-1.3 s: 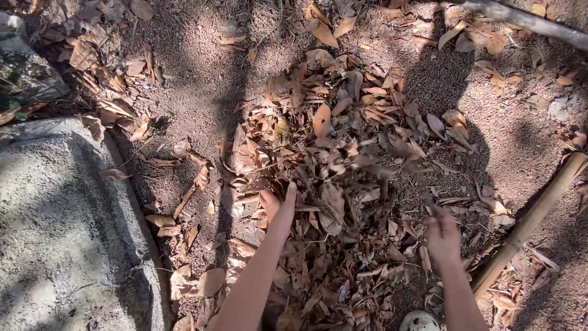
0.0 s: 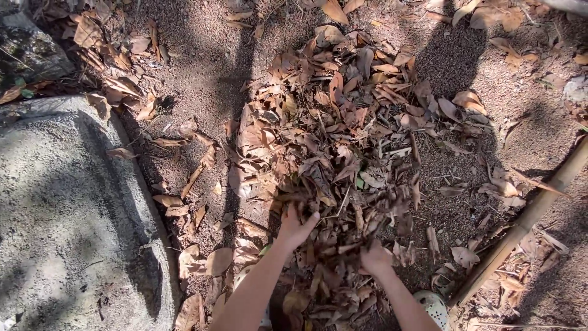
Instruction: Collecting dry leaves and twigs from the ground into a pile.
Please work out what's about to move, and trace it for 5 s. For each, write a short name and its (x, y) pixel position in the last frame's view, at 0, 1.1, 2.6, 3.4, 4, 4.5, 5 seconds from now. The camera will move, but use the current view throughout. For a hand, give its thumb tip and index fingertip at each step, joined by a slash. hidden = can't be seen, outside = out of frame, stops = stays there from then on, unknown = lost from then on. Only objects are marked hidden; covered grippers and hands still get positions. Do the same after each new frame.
pile of dry brown leaves: (335, 170) (334, 169) (334, 150) (335, 141) (338, 146) (331, 158) (334, 158)
short dark stick: hidden hidden (354, 202) (350, 186) (417, 161) (375, 192) (399, 200)
left hand: (318, 213)/(288, 202) (290, 167)/(285, 166) (278, 161)/(271, 161) (275, 164)/(267, 161) (273, 164)/(262, 164) (283, 169)/(267, 170) (307, 192)/(281, 185)
right hand: (364, 247)/(369, 243) (381, 250)/(376, 249) (372, 219)/(378, 221) (368, 206)/(375, 212) (422, 180)/(426, 172) (400, 209)/(392, 200) (393, 222)/(398, 215)

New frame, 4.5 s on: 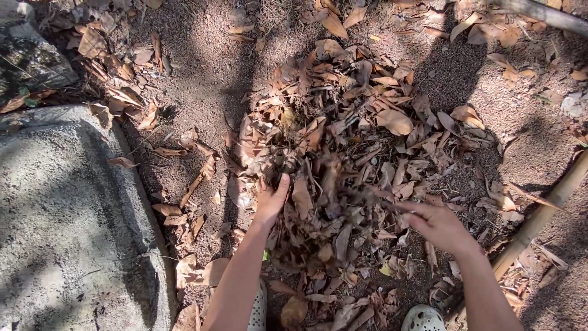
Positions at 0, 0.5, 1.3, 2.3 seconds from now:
short dark stick: (379, 200) (402, 209) (451, 220) (420, 180)
left hand: (287, 175)/(271, 175) (310, 199)/(284, 191) (296, 193)/(277, 196) (355, 240)/(328, 211)
right hand: (403, 219)/(395, 209) (396, 231)/(402, 224) (428, 244)/(435, 252) (383, 216)/(384, 217)

